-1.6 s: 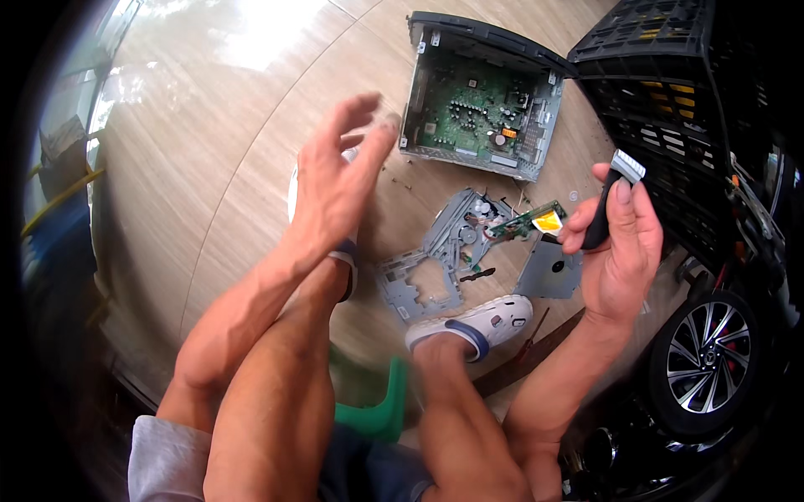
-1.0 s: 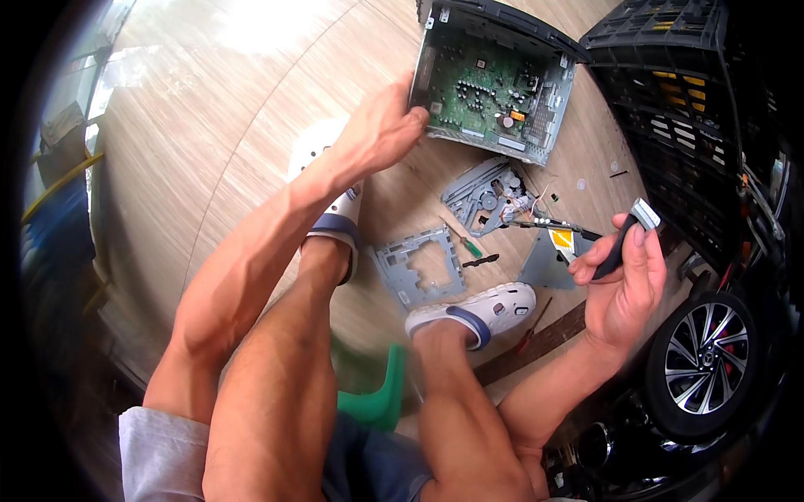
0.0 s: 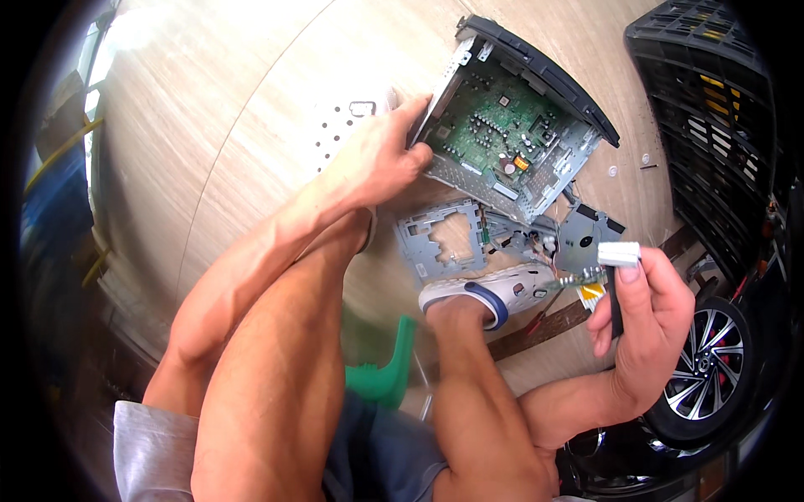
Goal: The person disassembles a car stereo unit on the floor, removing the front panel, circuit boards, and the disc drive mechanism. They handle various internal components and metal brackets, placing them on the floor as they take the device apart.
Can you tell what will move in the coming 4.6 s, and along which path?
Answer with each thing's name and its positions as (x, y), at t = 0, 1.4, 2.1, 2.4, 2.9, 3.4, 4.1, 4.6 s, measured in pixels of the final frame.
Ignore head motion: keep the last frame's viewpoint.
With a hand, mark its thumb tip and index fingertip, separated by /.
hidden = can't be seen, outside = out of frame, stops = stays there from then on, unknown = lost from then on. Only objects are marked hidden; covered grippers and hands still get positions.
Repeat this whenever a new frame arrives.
open car stereo chassis with black front panel: (509, 125) (502, 123) (500, 121) (500, 111) (512, 110) (549, 150) (485, 124) (516, 94)
small green circuit board with ribbon cable: (588, 289) (547, 201) (541, 196) (551, 197) (547, 190) (591, 259) (597, 266) (615, 235)
left hand: (422, 147)/(429, 103) (401, 135)/(407, 117) (416, 110)/(424, 99) (420, 90)/(424, 76) (426, 90)/(431, 76) (559, 80)/(588, 42) (510, 64)/(503, 51) (487, 46)/(449, 37)
right hand: (629, 254)/(603, 261) (592, 138)/(581, 140) (563, 124)/(563, 126) (563, 124)/(563, 119) (569, 150)/(564, 138) (629, 292)/(622, 270) (650, 292)/(640, 283) (661, 219)/(658, 222)

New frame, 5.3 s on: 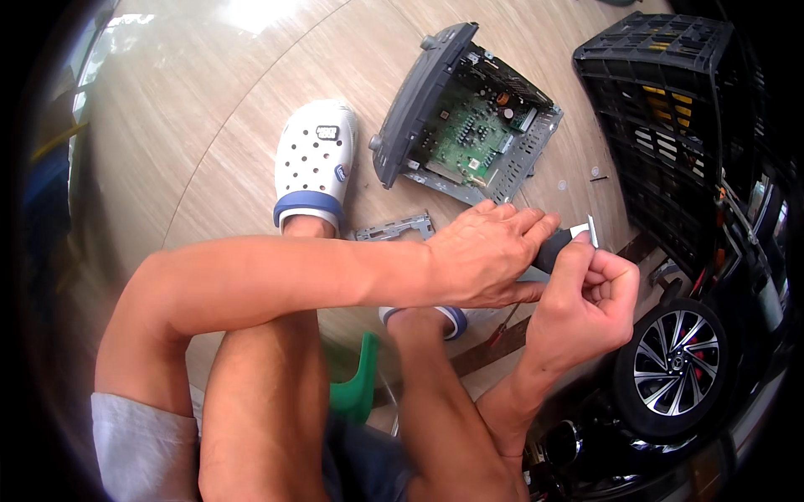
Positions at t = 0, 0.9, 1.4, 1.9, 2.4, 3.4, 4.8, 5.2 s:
open car stereo chassis with black front panel: (465, 123) (465, 123) (465, 123) (465, 123) (464, 122) (439, 152) (451, 138) (450, 134)
small green circuit board with ribbon cable: (557, 245) (511, 221) (453, 229) (450, 225) (467, 220) (480, 228) (481, 245) (480, 244)
left hand: (524, 285)/(547, 216) (518, 250)/(512, 269) (489, 187)/(493, 205) (486, 181)/(486, 210) (478, 73)/(450, 33) (372, 181)/(358, 163) (387, 188)/(376, 180) (388, 187)/(380, 178)
right hand: (576, 239)/(581, 255) (545, 180)/(538, 161) (520, 128)/(507, 123) (484, 147)/(463, 157) (545, 154)/(523, 149) (463, 152)/(454, 163) (415, 156)/(412, 170) (413, 157)/(411, 170)

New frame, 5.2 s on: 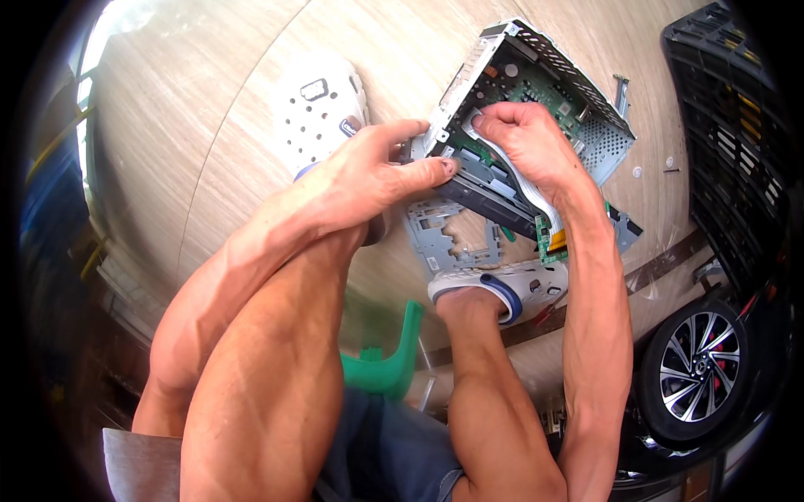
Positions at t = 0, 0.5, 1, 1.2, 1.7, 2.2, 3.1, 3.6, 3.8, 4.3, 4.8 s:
open car stereo chassis with black front panel: (528, 100) (492, 156) (493, 160) (492, 162) (493, 162) (484, 164) stops
small green circuit board with ribbon cable: (550, 232) (546, 231) (545, 228) (541, 227) (543, 227) (594, 206) (596, 202) (594, 200) (537, 228) (594, 201) (597, 201)
left hand: (456, 165)/(439, 145) (454, 165)/(432, 142) (455, 166)/(440, 148) (453, 164)/(433, 143) (446, 167)/(431, 139) (453, 165)/(431, 143) (457, 167)/(435, 146) (452, 166)/(433, 146) (455, 168)/(433, 146) (450, 167)/(422, 140) (449, 163)/(431, 146)
right hand: (479, 122)/(474, 136) (481, 120)/(480, 131) (475, 111)/(478, 120) (479, 107)/(482, 112) (476, 108)/(481, 118) (473, 108)/(478, 114) (478, 106)/(473, 118) (473, 103)/(473, 115) (469, 108)/(467, 123) stops

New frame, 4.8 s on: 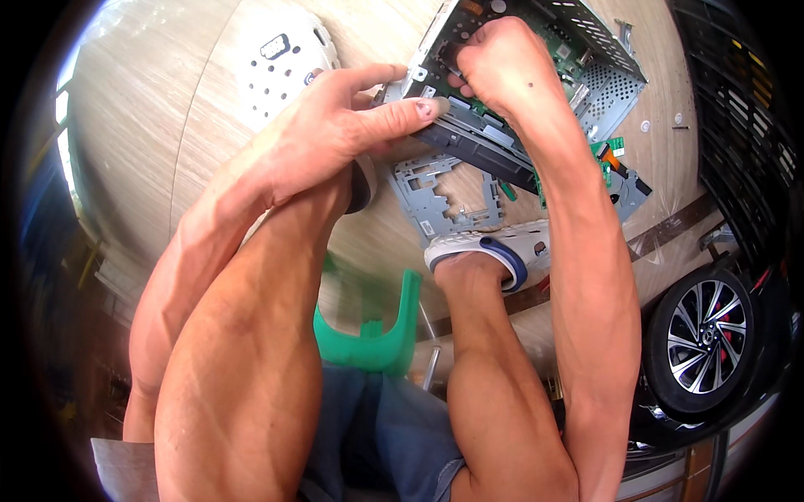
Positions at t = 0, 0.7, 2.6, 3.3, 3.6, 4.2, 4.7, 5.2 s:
small green circuit board with ribbon cable: (607, 154) (550, 173) (612, 166) (606, 165) stops
left hand: (434, 109)/(416, 97) (436, 103)/(425, 97) (436, 125)/(422, 87) (439, 126)/(430, 89) unknown

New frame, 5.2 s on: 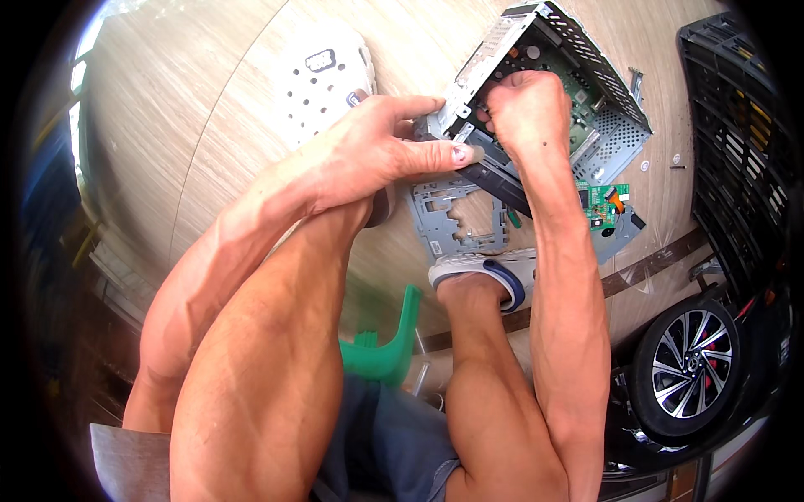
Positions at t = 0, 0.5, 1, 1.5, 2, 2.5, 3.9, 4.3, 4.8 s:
open car stereo chassis with black front panel: (496, 153) (499, 153) (495, 154) (497, 155) (504, 158) (499, 158) (538, 87) (546, 80) (548, 79)
left hand: (466, 155)/(457, 120) (470, 155)/(455, 117) (470, 154)/(449, 117) (464, 151)/(449, 115) (462, 153)/(451, 120) (466, 155)/(453, 119) (485, 154)/(465, 127) (481, 149)/(461, 127) (473, 160)/(454, 124)

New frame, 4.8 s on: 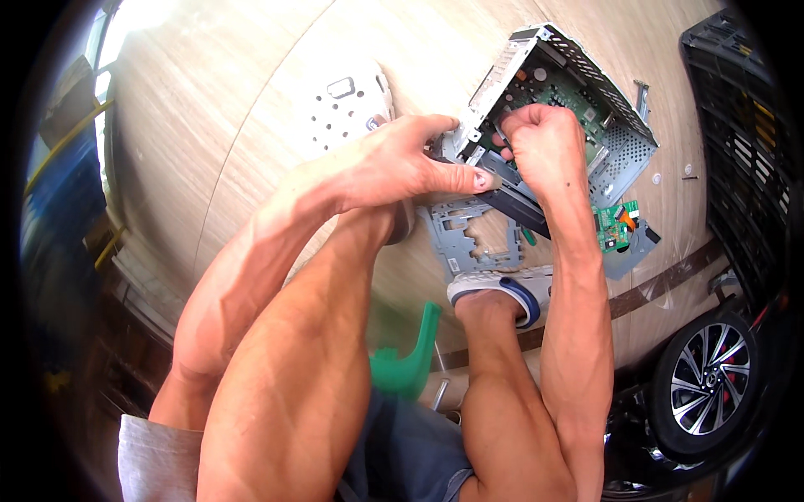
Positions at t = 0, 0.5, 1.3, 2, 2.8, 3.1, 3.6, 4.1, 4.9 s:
open car stereo chassis with black front panel: (553, 98) (557, 93) (554, 95) (554, 92) (550, 92) (550, 88) (527, 166) (526, 166) (515, 171)
left hand: (483, 180)/(467, 146) (492, 190)/(463, 146) (481, 191)/(459, 136) (489, 195)/(459, 147) (484, 194)/(461, 148) (485, 194)/(466, 149) (471, 191)/(468, 143) (480, 188)/(466, 145) (477, 188)/(470, 145)

